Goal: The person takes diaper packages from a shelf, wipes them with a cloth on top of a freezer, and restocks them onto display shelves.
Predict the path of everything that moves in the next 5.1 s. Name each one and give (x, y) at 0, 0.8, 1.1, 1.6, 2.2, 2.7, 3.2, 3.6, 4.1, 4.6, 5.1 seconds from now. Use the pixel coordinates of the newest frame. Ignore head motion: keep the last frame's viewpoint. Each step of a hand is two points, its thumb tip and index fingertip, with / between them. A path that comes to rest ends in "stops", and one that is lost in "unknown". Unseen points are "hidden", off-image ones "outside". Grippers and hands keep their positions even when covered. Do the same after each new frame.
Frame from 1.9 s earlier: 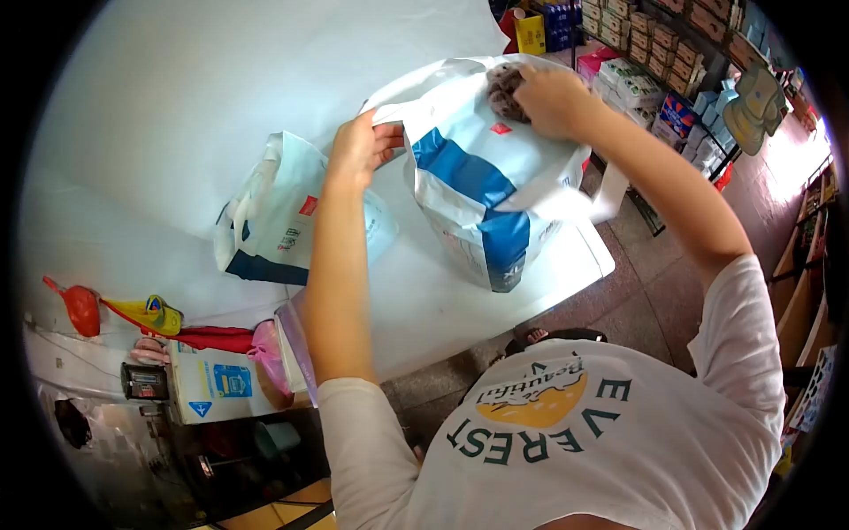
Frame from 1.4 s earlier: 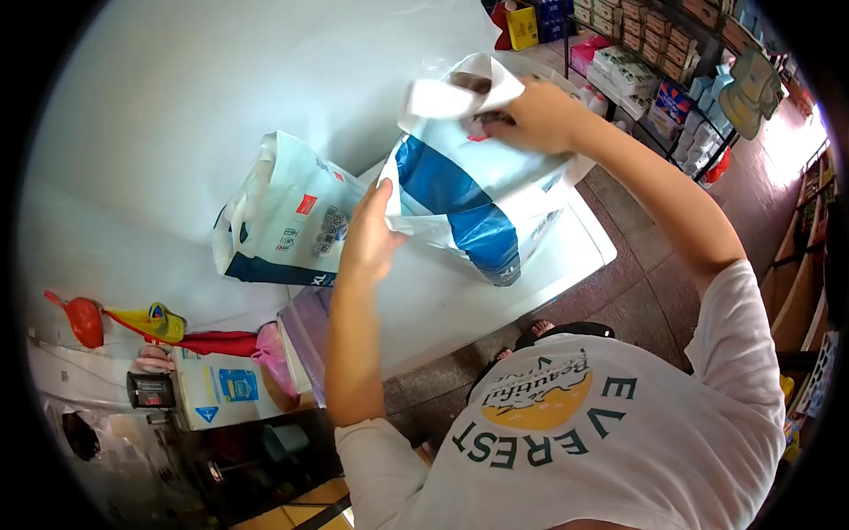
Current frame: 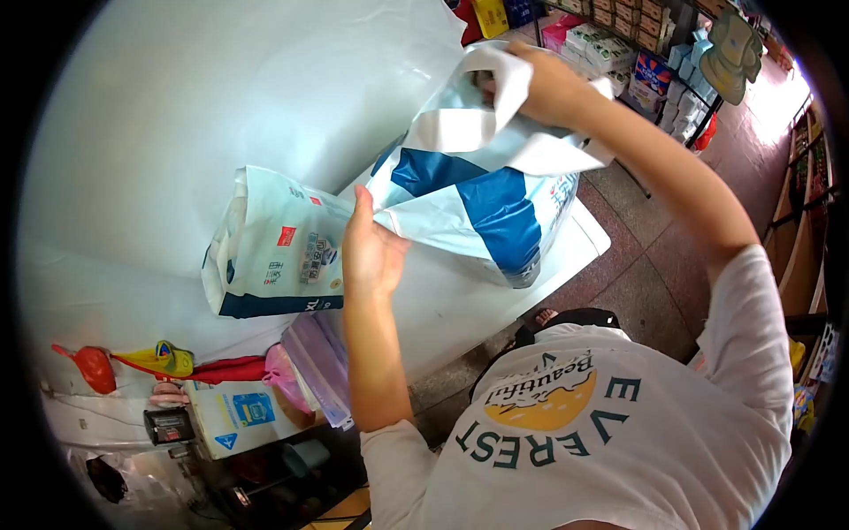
light blue diaper package with white handles: (484, 179) (487, 177) (495, 173) (467, 195) (473, 210) (452, 186) (463, 215) (474, 224) (472, 216) (492, 221) (474, 212)
gray-brown cloth: (488, 87) (590, 191) (683, 85) (604, 78) (536, 129) (425, 232) (703, 231) (642, 139) (569, 184) (620, 213) (651, 185)
left hand: (359, 183)/(392, 169) (355, 165)/(388, 146) (347, 169)/(378, 150) (419, 258)/(397, 211) (450, 286)/(429, 240) (440, 293)/(416, 263) (447, 287)/(419, 245) (400, 309)/(419, 279) (418, 307)/(436, 268) (414, 311)/(435, 273) (364, 177)/(359, 199)
right hand: (495, 85)/(492, 73) (616, 215)/(590, 197) (694, 73)/(676, 39) (620, 74)/(595, 43) (585, 137)/(561, 135) (452, 282)/(437, 274) (720, 227)/(704, 201) (688, 97)/(665, 61) (554, 230)/(564, 170) (620, 233)/(622, 214) (627, 216)/(657, 177)

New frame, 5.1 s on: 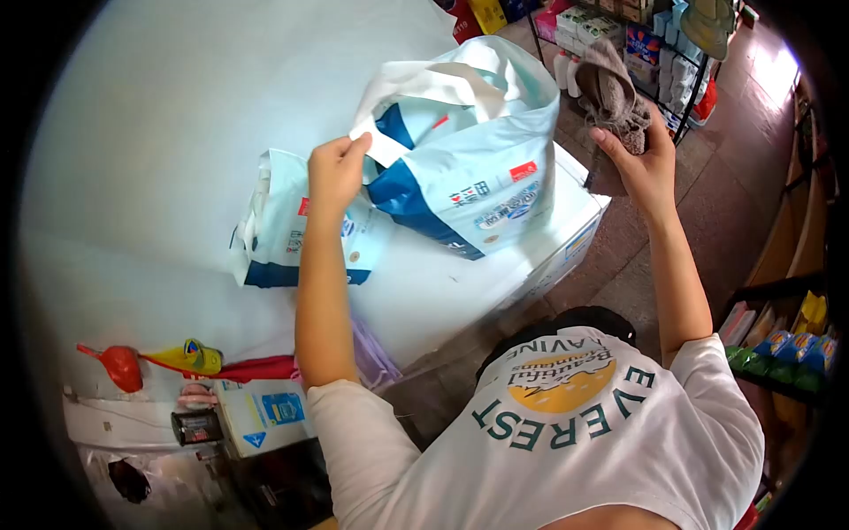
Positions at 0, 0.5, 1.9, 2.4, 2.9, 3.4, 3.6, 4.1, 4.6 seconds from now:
light blue diaper package with white handles: (464, 159) (465, 173) (480, 140) (460, 152) (474, 163) (459, 165) (469, 155) stops
gray-brown cloth: (610, 103) (433, 83) (439, 124) (499, 143) (441, 103) (432, 35) (477, 128) (619, 72) (610, 103)
left hand: (366, 136)/(364, 157) (401, 146)/(406, 156) (366, 136)/(386, 133) (371, 131)/(396, 128) (384, 124)/(405, 133) (375, 115)/(398, 124) (374, 124)/(397, 132) (373, 107)/(371, 94) (369, 93)/(369, 92)
right hand: (594, 134)/(615, 97) (459, 91)/(445, 76) (414, 172)/(392, 159) (525, 198)/(501, 194) (459, 107)/(445, 107) (469, 62)/(434, 47) (473, 168)/(464, 153) (644, 89)/(630, 58) (619, 61)/(595, 48)

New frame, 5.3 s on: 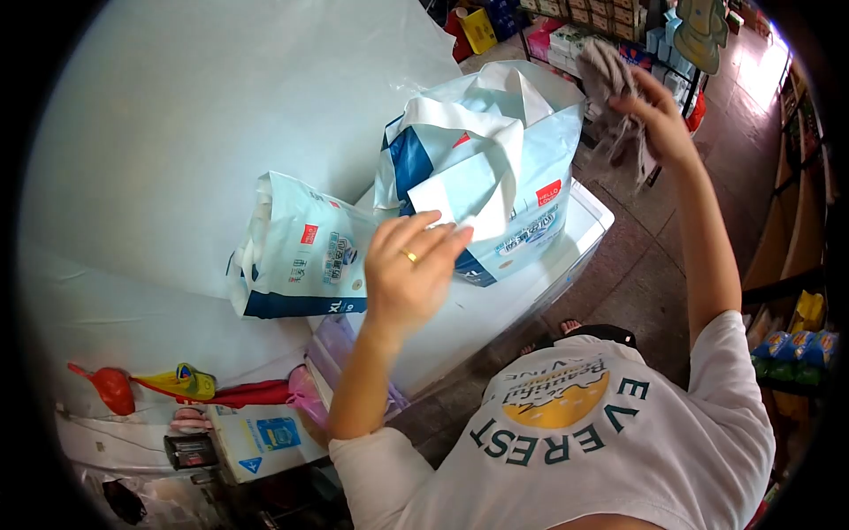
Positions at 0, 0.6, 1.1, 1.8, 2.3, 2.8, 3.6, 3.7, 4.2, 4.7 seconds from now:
light blue diaper package with white handles: (484, 179) (489, 191) (496, 174) (493, 185) (487, 189) (496, 193) (482, 187) (475, 189) (479, 183) (476, 180)
gray-brown cloth: (613, 99) (516, 123) (593, 62) (441, 113) (399, 32) (413, 144) (454, 85) (449, 73) (399, 122) (448, 102)
left hand: (440, 242)/(460, 234) (474, 192)/(430, 140) (467, 192)/(465, 141) (444, 170)/(436, 143) (447, 181)/(422, 137) (447, 191)/(381, 145) (407, 136)/(408, 132) (395, 109)/(403, 115) (356, 88)/(366, 84) (342, 72)/(355, 71)
right hand: (614, 103)/(608, 73) (528, 140)/(517, 129) (605, 71)/(593, 34) (453, 133)/(432, 121) (442, 51)/(417, 34) (439, 147)/(431, 140) (435, 75)/(431, 54) (434, 65)/(426, 50) (411, 131)/(390, 123) (482, 106)/(456, 89)

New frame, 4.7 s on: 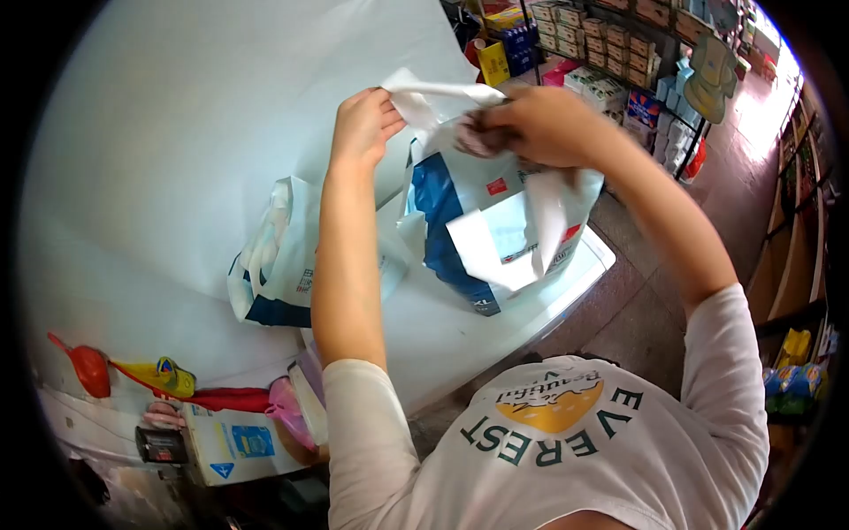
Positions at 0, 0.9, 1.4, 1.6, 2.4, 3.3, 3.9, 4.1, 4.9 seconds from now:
gray-brown cloth: (488, 135) (521, 67) (476, 140) (530, 78) (577, 73) (460, 152) (500, 76) (482, 101) (456, 144)
left hand: (388, 88)/(399, 89) (390, 129)/(393, 110) (377, 178)/(384, 172) (373, 181)/(379, 171) (374, 164)/(376, 149) (429, 215)/(435, 228) (383, 164)/(394, 173) (390, 154)/(394, 160) (411, 175)/(427, 196)
right hand: (519, 143)/(496, 124) (534, 89)/(524, 43) (500, 140)/(475, 138) (554, 82)/(531, 67) (595, 80)/(576, 61) (482, 158)/(476, 155) (533, 87)/(513, 67) (518, 109)/(491, 88) (477, 152)/(474, 142)

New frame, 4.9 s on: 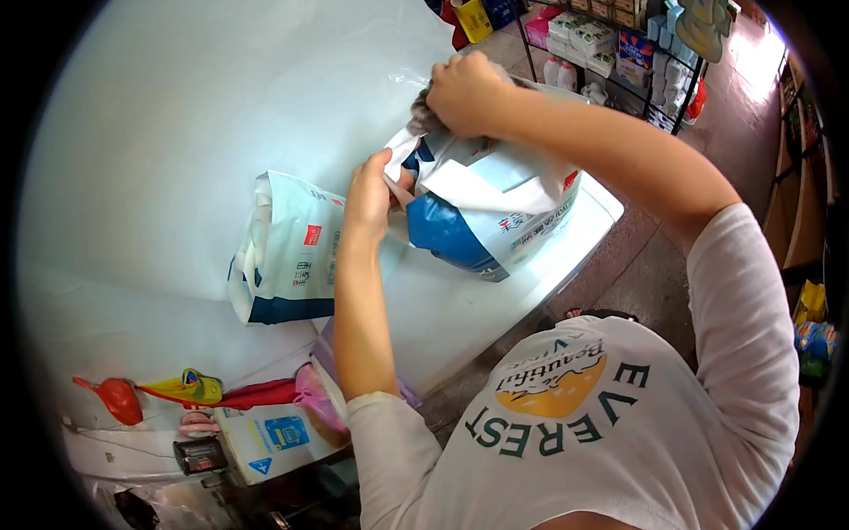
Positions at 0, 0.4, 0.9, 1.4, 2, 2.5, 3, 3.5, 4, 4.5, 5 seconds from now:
light blue diaper package with white handles: (494, 188) (491, 178) (492, 192) (490, 182) (502, 172) (516, 171) (583, 159) (573, 161) (519, 223) (474, 245) (443, 306)
gray-brown cloth: (428, 109) (532, 42) (409, 147) (524, 40) (646, 75) (624, 154) (561, 146) (578, 149) (445, 190) (438, 149) (469, 210)
left hand: (383, 150)/(405, 168) (371, 149)/(409, 144) (378, 155)/(400, 146) (370, 162)/(389, 148) (452, 228)/(425, 151) (466, 243)/(456, 191) (592, 152)/(560, 124) (526, 167)/(510, 166) (532, 323)/(506, 269) (468, 314)/(446, 292) (426, 413)/(406, 395)
right hand: (453, 113)/(448, 102) (491, 22)/(505, 9) (428, 142)/(411, 141) (494, 35)/(494, 24) (657, 56)/outside (638, 171)/(636, 144) (564, 172)/(556, 160) (589, 144)/(580, 134) (491, 234)/(473, 208) (472, 199)/(456, 160) (469, 216)/(466, 215)

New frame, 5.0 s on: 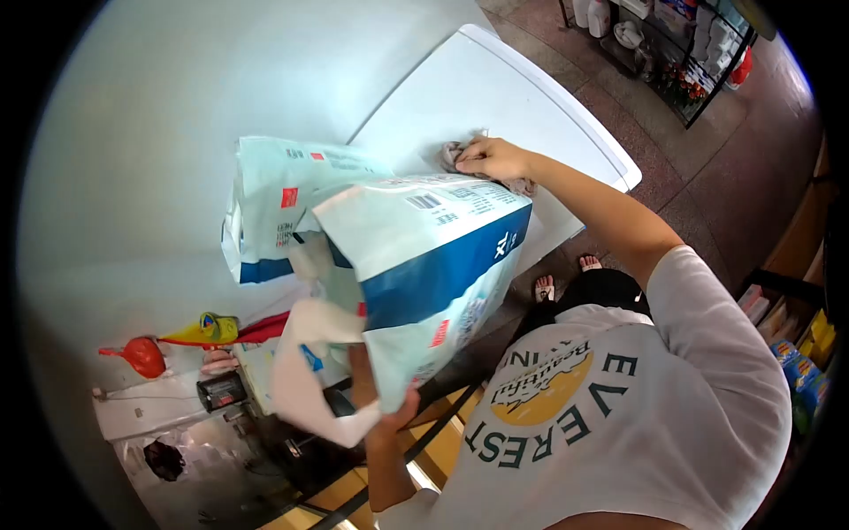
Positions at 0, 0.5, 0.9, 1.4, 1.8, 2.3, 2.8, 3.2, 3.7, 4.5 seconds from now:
light blue diaper package with white handles: (418, 272) (391, 322) (378, 318) (373, 304) (364, 307) (343, 356) (322, 397) (328, 388) (268, 321) outside
light blue diaper package: (295, 199) (295, 199) (295, 199) (295, 199) (295, 199) (295, 199) (295, 199) (304, 213) outside outside
gray-brown cloth: (464, 156) (420, 200) (340, 212) (475, 259) (454, 253) (409, 240) (452, 232) (453, 222) (454, 210) (454, 210)
left hand: (399, 375)/(379, 358) (408, 397)/(384, 385) (355, 402)/(359, 377) (332, 389)/(337, 364) (341, 417)/(341, 390) (329, 454)/(326, 429) (294, 467)/(305, 458) (254, 339)/(245, 329) (216, 311)/(205, 294) outside
right hand: (460, 166)/(459, 162) (426, 196)/(424, 201) (357, 232)/(346, 213) (480, 275)/(474, 267) (451, 257)/(435, 274) (431, 244)/(404, 225) (464, 230)/(447, 221) (275, 198)/(275, 166) outside outside

